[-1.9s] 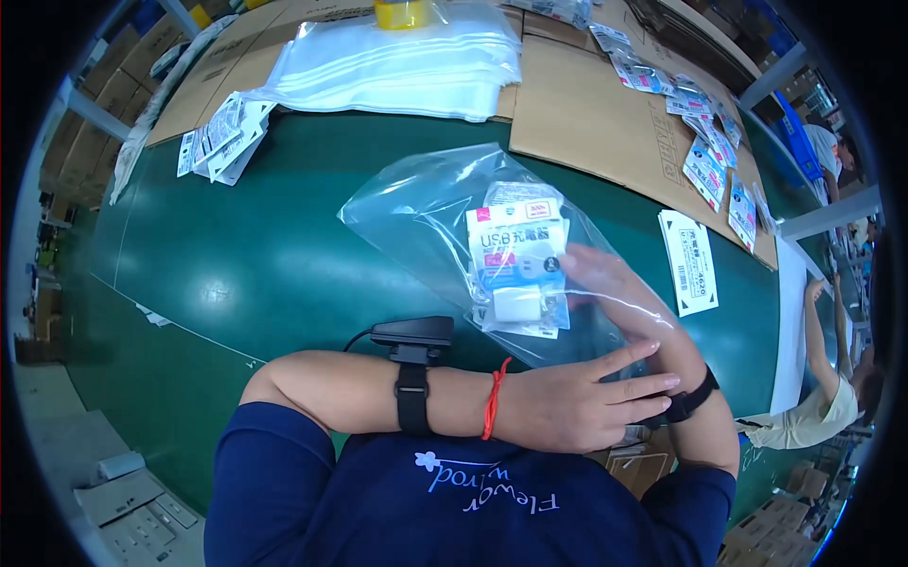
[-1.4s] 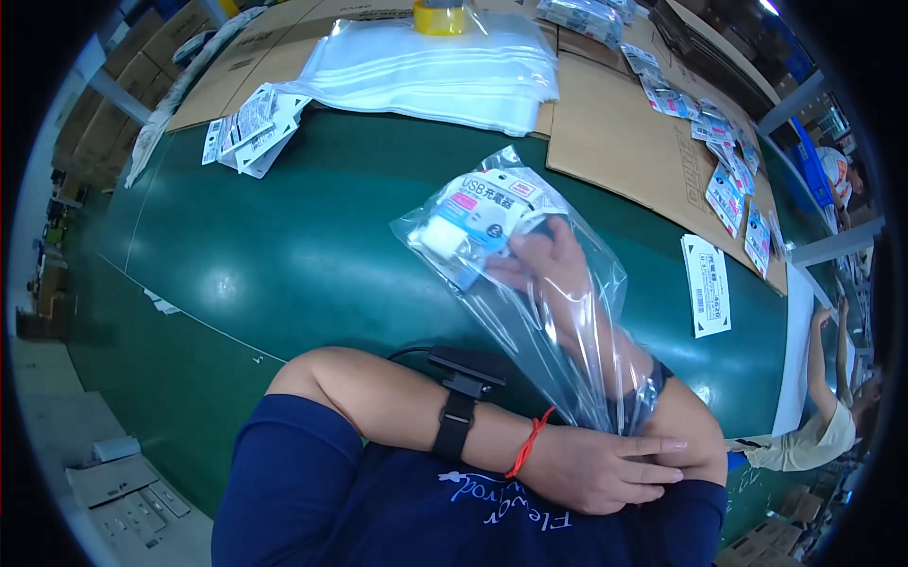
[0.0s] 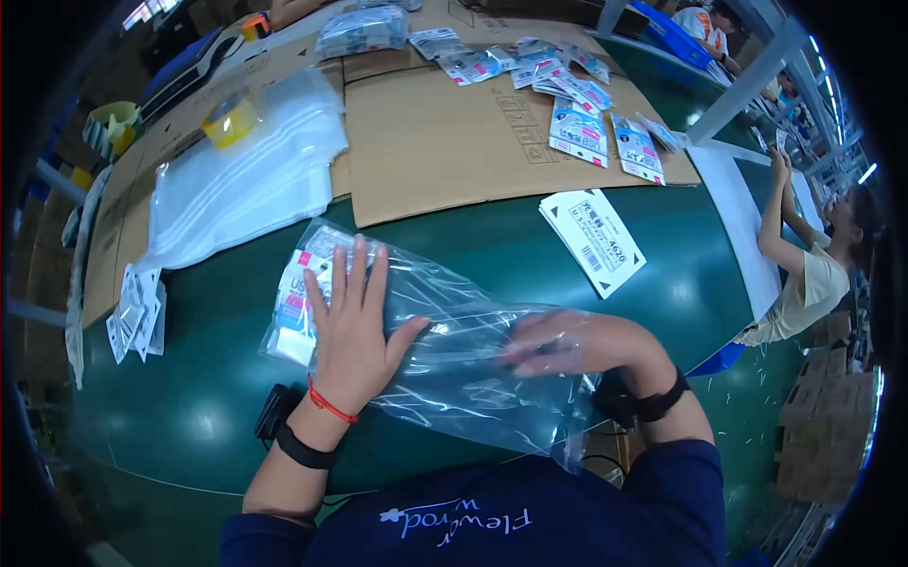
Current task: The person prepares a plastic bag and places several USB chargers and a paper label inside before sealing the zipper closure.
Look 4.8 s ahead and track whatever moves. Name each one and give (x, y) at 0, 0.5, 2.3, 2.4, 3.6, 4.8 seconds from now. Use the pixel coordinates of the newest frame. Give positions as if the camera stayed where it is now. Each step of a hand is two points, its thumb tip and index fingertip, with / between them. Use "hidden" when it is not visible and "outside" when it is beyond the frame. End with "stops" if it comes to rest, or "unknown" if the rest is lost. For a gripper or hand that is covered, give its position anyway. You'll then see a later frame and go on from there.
clear plastic zipper bag: (440, 347) (447, 336) (422, 337) stops
stack of packaged USB chargers: (305, 301) (317, 315) stops
stack of packaged USB chargers: hidden hidden (386, 107) (373, 115) (506, 408) (493, 311)
left hand: (422, 321)/(385, 252) (516, 377)/(517, 308) (494, 385)/(487, 314) (490, 384)/(481, 311) (503, 438)/(488, 418) (468, 332)/(439, 273)
right hand: (522, 374)/(501, 354) (631, 103)/(649, 81) (391, 102)/(388, 95) (388, 99)/(383, 99) (497, 202)/(481, 174) (540, 311)/(519, 244)

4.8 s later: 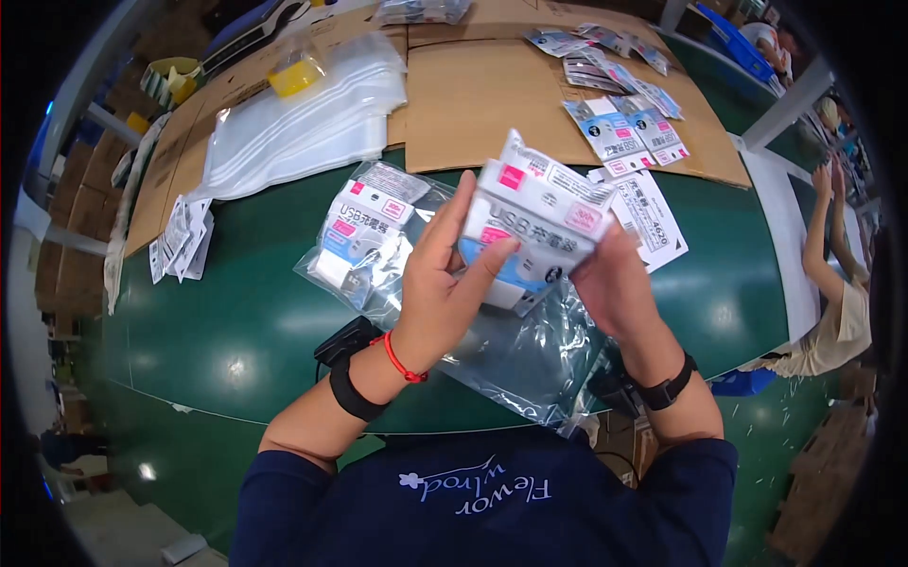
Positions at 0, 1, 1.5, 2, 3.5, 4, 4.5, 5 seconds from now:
clear plastic zipper bag: (475, 323) (475, 323) (492, 280) (480, 282) (413, 312) (402, 324) (401, 306) (433, 315)
stack of packaged USB chargers: (362, 231) (362, 231) (362, 231) (362, 231) (360, 262) (360, 263) (354, 281) hidden
stack of packaged USB chargers: (532, 230) (662, 239) (634, 356) (601, 336) (408, 261) (403, 260) (389, 265) (379, 258)
left hand: (506, 245)/(486, 191) (572, 315)/(560, 303) (571, 334)/(570, 327) (574, 355)/(584, 341) (570, 451)/(567, 437) (568, 462)/(562, 449) (565, 450)/(561, 435) (328, 217)/(341, 204)
right hand: (575, 229)/(562, 176) (690, 222)/(676, 200) (642, 342)/(625, 300) (593, 308)/(572, 289) (442, 249)/(431, 249) (424, 262)/(417, 260) (399, 266)/(403, 265) (426, 283)/(420, 287)

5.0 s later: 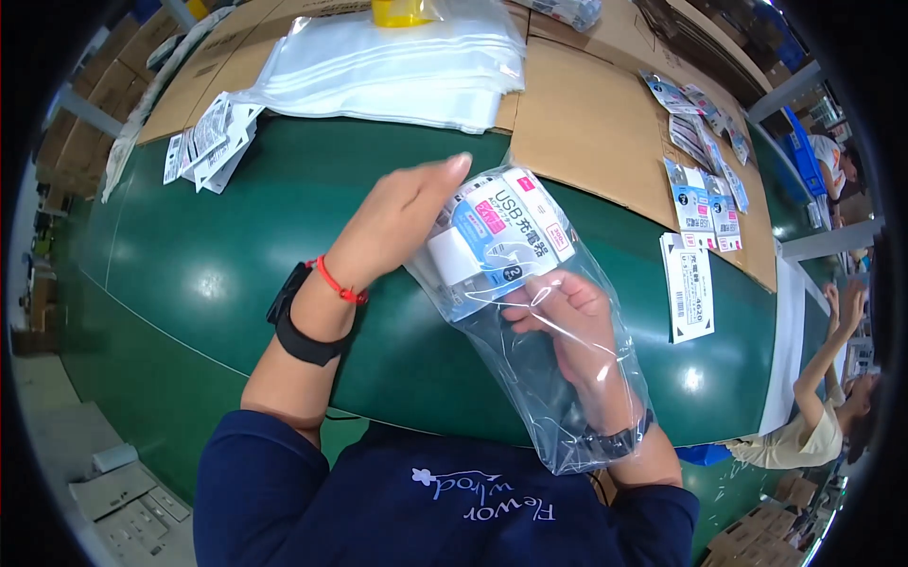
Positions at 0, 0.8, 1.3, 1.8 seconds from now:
clear plastic zipper bag: (536, 319) (570, 296) (573, 297) (581, 286)
stack of packaged USB chargers: (497, 238) (522, 228) (528, 222) (529, 188)
left hand: (465, 172)/(469, 161) (487, 185)/(492, 174) (532, 266)/(541, 198) (567, 272)/(585, 200)
right hand: (536, 282)/(522, 283) (558, 239)/(549, 244) (551, 240)/(543, 247) (613, 327)/(603, 275)

